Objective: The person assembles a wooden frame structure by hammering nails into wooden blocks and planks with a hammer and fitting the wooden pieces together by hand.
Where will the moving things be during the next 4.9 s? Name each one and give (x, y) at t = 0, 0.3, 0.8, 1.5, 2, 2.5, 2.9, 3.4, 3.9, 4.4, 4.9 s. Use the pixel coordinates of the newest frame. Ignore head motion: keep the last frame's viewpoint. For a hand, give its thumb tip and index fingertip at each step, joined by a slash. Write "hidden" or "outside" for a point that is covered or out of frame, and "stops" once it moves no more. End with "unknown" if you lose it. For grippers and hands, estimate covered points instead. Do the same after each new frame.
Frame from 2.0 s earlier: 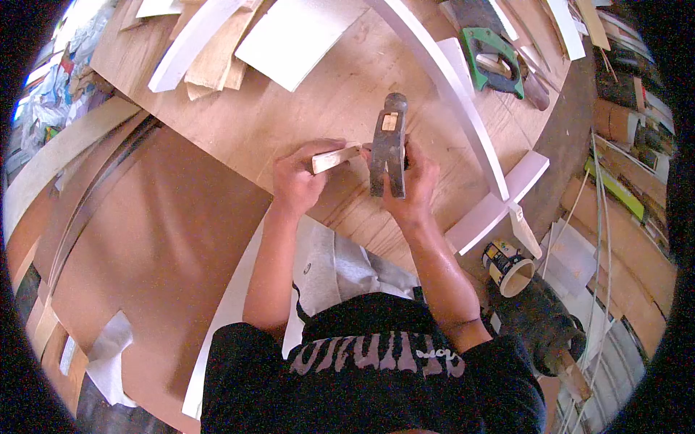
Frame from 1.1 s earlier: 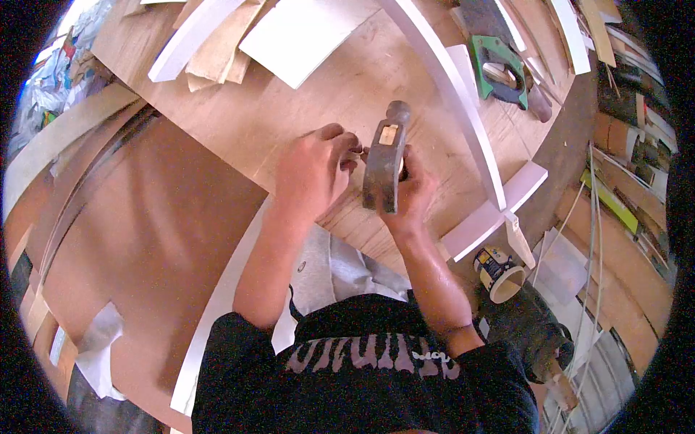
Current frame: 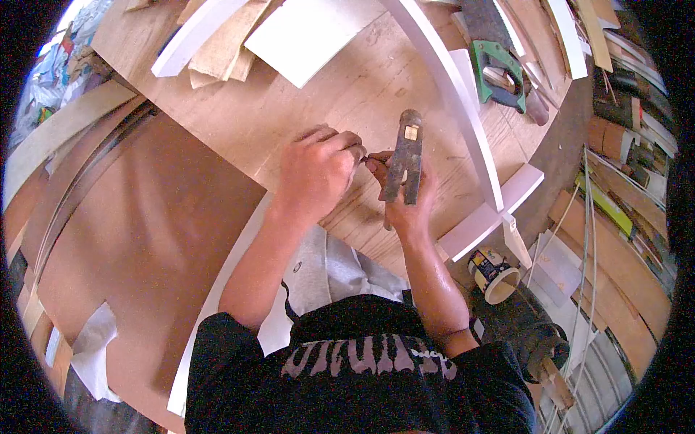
claw hammer with wooden handle: (404, 161) (404, 159) (434, 182) (407, 188) (404, 184) (414, 192) (423, 193) (401, 152) (395, 148) (399, 147) (402, 149)
left hand: (355, 158)/(357, 155) (356, 157)/(357, 152) (356, 158)/(358, 154) (359, 155)/(360, 151) (357, 154)/(357, 150) (346, 157)/(355, 138) (343, 158)/(353, 141) (342, 159)/(344, 144) (339, 157)/(347, 144) (347, 159)/(354, 146) (352, 158)/(356, 150)
right hand: (380, 173)/(385, 152) (379, 166)/(386, 155) (411, 184)/(408, 185) (386, 204)/(388, 192) (384, 195)/(382, 190) (393, 202)/(389, 200) (403, 196)/(390, 211) (362, 163)/(369, 156) (357, 160)/(368, 155) (361, 159)/(373, 147) (374, 162)/(383, 150)

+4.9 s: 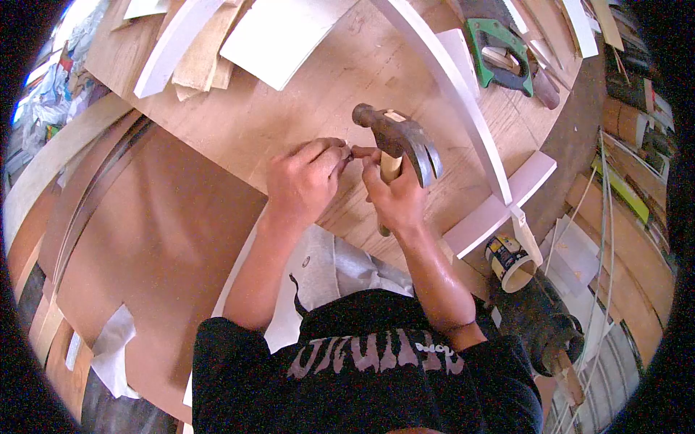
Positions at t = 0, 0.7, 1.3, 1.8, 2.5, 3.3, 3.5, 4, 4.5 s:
claw hammer with wooden handle: (396, 144) (395, 188) (405, 202) (405, 197) (411, 209) (390, 204) (382, 204) (398, 194) (396, 194)
small white-faced angled wooden block: hidden hidden hidden (340, 150) (337, 151) (332, 157) (328, 158) stops
left hand: (340, 158)/(342, 150) (339, 156)/(342, 153) (340, 157)/(342, 153) (333, 159)/(339, 137) (332, 156)/(334, 140) (325, 165)/(325, 143) (317, 158)/(320, 136) (334, 163)/(332, 147) (331, 167)/(335, 146)
right hand: (367, 160)/(376, 146) (373, 224)/(369, 196) (370, 216)/(375, 202) (388, 208)/(381, 213) (369, 221)/(370, 206) (362, 224)/(368, 210) (355, 224)/(359, 213) (377, 220)/(374, 208) (368, 202)/(374, 196)

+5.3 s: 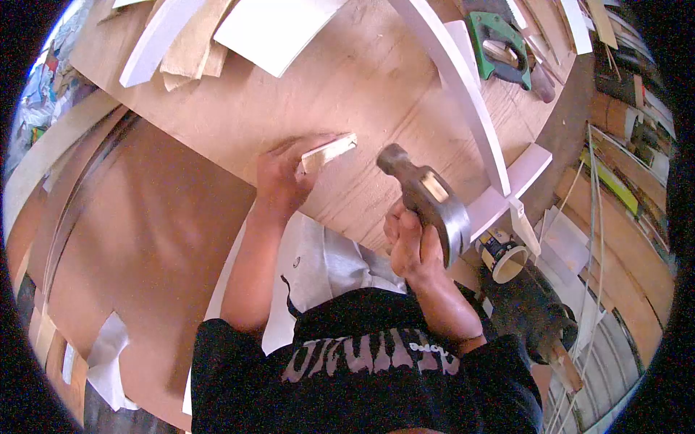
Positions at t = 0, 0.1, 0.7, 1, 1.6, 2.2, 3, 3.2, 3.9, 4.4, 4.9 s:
claw hammer with wooden handle: (427, 202) (412, 181) (417, 184) (426, 187) (394, 179) (408, 183) (499, 257) (496, 276) (405, 207) (389, 190) (392, 207)
small white-faced angled wooden block: (328, 153) (328, 154) (330, 156) (330, 157) (329, 154) (329, 157) (297, 202) (358, 313) (338, 233) (339, 196) (415, 269)
left hand: (325, 158)/(333, 138) (328, 164)/(330, 140) (325, 165)/(330, 140) (325, 159)/(335, 140) (328, 155)/(332, 140) (330, 155)/(331, 140) (265, 200)/(280, 163) (296, 345)/(350, 254) (355, 252)/(342, 174) (350, 202)/(348, 157) (429, 279)/(416, 232)
right hand: (380, 221)/(384, 210) (382, 214)/(391, 201) (380, 196)/(373, 200) (404, 202)/(389, 216) (367, 201)/(377, 197) (375, 208)/(374, 194) (480, 242)/(466, 257) (475, 263)/(473, 244) (387, 207)/(403, 185) (393, 192)/(407, 183) (452, 176)/(456, 169)

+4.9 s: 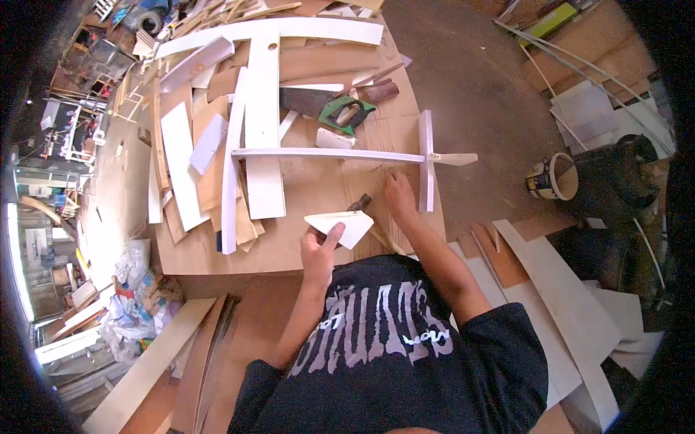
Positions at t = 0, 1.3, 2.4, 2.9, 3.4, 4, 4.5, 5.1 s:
small white-faced angled wooden block: (342, 227) (323, 242) (216, 163) (219, 159) (222, 160) (223, 189) (250, 237) (288, 243)
white I-shaped wooden frame: (331, 153) (331, 153) (331, 153) (331, 153) (322, 149) (294, 130) (336, 120) (302, 119)
small metal nail: hidden (386, 194) (279, 198) hidden hidden hidden hidden hidden
left hand: (340, 224)/(336, 218) (324, 240)/(318, 238) (213, 169)/(207, 163) (215, 164)/(213, 156) (219, 169)/(219, 158) (226, 193)/(223, 182) (251, 243)/(245, 238) (285, 249)/(284, 241)
right hand: (389, 186)/(388, 181) (386, 196)/(386, 190) (280, 198)/(282, 195) (355, 163)/(342, 165) (356, 138)/(355, 138) (349, 85)/(364, 94) (353, 86)/(377, 103) (286, 123)/(321, 124)

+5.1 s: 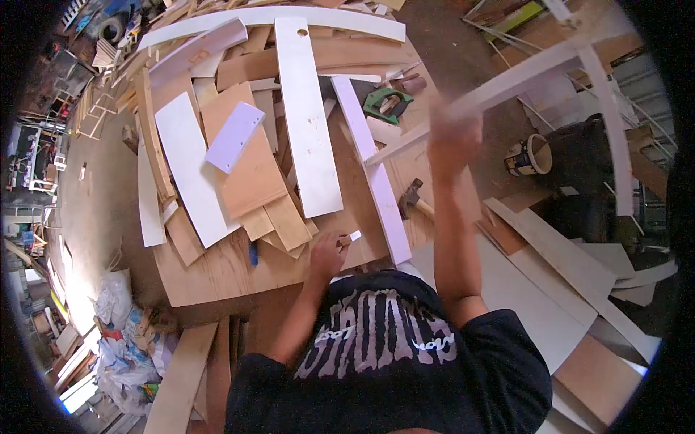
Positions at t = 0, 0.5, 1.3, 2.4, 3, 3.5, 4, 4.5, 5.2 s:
claw hammer with wooden handle: (420, 205) (420, 205) (420, 205) (420, 205) (420, 205) (420, 205) (425, 204) (441, 246) (428, 261)
small white-faced angled wooden block: (349, 239) (343, 236) (342, 239) (334, 227) hidden hidden hidden hidden (332, 240)
white I-shaped wooden frame: (478, 100) (456, 103) (455, 140) (448, 156) stops
small metal nail: hidden hidden hidden (402, 228) (363, 235) (353, 246) (337, 249) (328, 250) (379, 222)
left hand: (346, 245)/(344, 237) (338, 245)/(334, 235) (337, 243)/(336, 234) (341, 242)/(340, 228) (365, 242)/(362, 229) (355, 247)/(357, 237) (342, 252)/(343, 245) (317, 250)/(324, 247) (376, 230)/(379, 219)
right hand: (427, 101)/(452, 107) (382, 122)/(419, 118) (408, 145)/(431, 149) (407, 229)/(401, 219) (370, 232)/(374, 227) (375, 234)/(378, 230) (433, 218)/(439, 209) (431, 256)/(433, 263) (409, 270)/(406, 276)

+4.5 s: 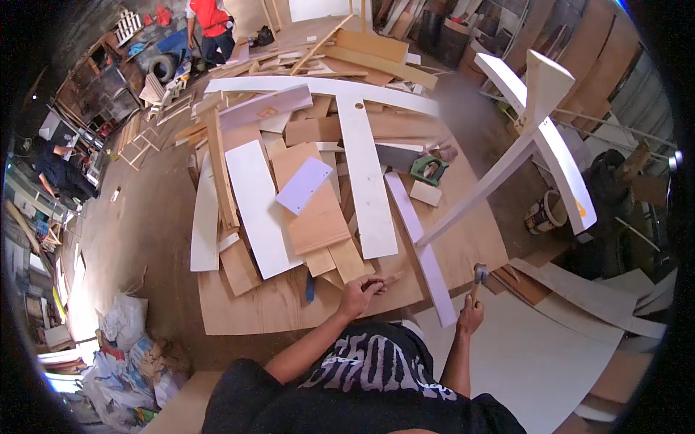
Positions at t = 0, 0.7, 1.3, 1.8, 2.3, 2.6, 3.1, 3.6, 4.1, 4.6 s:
claw hammer with wooden handle: (477, 285) (468, 284) (461, 263) (453, 264) (427, 273) (426, 291) (447, 304) (448, 288) (448, 283) (449, 277)
small white-faced angled wooden block: hidden (386, 279) (386, 279) (381, 277) (330, 227) (321, 232) stops
small metal nail: (388, 282) (428, 262) hidden hidden hidden hidden (432, 254) stops
left hand: (378, 282)/(383, 280) (425, 268)/(428, 260) (437, 266)/(435, 253) (398, 276)/(401, 259) (332, 226)/(333, 214) (386, 261)/(391, 252) (431, 257)/(432, 254) (429, 251)/(430, 248) stops
right hand: (469, 294)/(471, 302) (455, 299)/(451, 307) (453, 281)/(450, 288) (441, 282)/(442, 288) (414, 292)/(414, 296) (408, 305)/(409, 310) (431, 318)/(430, 323) (433, 305)/(434, 310) (433, 301)/(433, 307) (437, 295)/(438, 299)

